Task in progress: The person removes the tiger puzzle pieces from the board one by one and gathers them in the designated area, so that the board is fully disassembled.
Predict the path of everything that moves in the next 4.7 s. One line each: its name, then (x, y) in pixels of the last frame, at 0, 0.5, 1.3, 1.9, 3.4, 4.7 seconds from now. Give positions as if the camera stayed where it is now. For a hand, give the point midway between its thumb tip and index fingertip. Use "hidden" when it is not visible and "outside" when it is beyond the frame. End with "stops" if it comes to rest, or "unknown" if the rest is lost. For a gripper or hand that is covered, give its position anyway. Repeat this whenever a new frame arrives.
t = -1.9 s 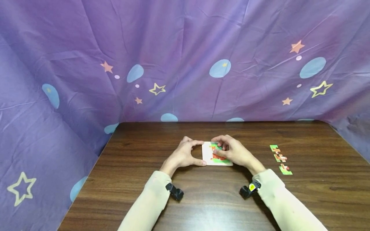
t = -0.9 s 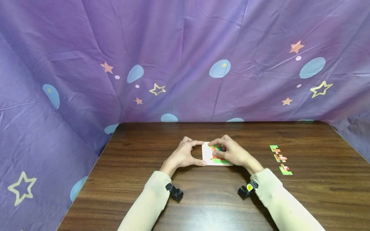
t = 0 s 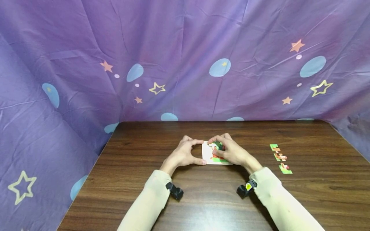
green and orange puzzle edge piece: (217, 145) (216, 145) (215, 144) (214, 142) (263, 135) (259, 146)
right hand: (216, 146) (219, 146) (221, 145) (220, 143) (268, 137) (263, 145)

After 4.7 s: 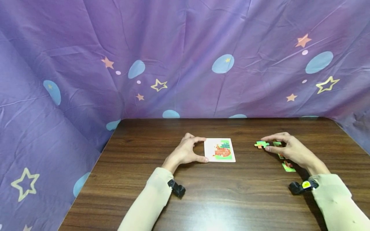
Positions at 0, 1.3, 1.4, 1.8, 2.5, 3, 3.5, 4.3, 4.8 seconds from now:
right hand: (267, 143) (266, 143) (266, 143) (267, 136) (242, 120) (224, 133) (224, 142) (222, 149) (223, 149)

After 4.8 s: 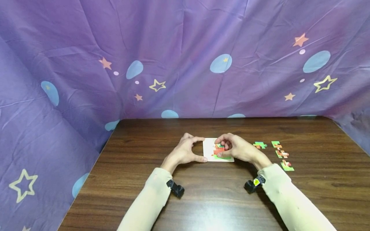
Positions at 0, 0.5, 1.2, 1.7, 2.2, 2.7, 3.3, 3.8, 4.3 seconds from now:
orange puzzle piece: (219, 149) (219, 148) (218, 148) (218, 148) (218, 149) (218, 150) (231, 136) (258, 140) (266, 150)
right hand: (222, 149) (221, 149) (221, 148) (222, 149) (222, 151) (224, 150) (239, 136) (265, 140) (271, 150)

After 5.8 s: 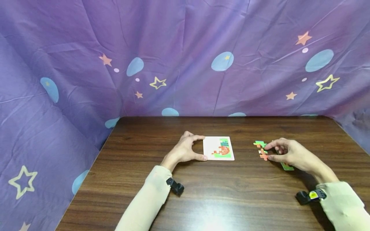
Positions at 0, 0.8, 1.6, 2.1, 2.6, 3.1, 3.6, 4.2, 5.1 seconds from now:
right hand: (270, 152) (267, 144) (233, 136) (224, 144) (222, 150) (222, 154) stops

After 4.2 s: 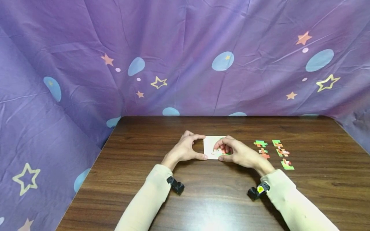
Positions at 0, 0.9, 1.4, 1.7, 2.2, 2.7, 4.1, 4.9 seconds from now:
orange puzzle piece with green edge: (220, 152) (218, 153) (220, 151) (225, 143) (251, 136) (268, 146) (268, 165) (268, 165)
right hand: (221, 153) (222, 153) (224, 150) (230, 143) (253, 136) (270, 146) (269, 162) (257, 143)

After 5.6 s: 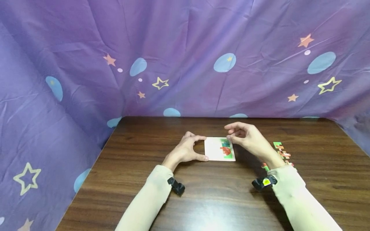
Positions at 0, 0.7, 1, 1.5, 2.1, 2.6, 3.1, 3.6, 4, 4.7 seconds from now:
right hand: (230, 134) (227, 145) (226, 146) (227, 146) (227, 146) (226, 143) (225, 145) (225, 145) (223, 142) (223, 141)

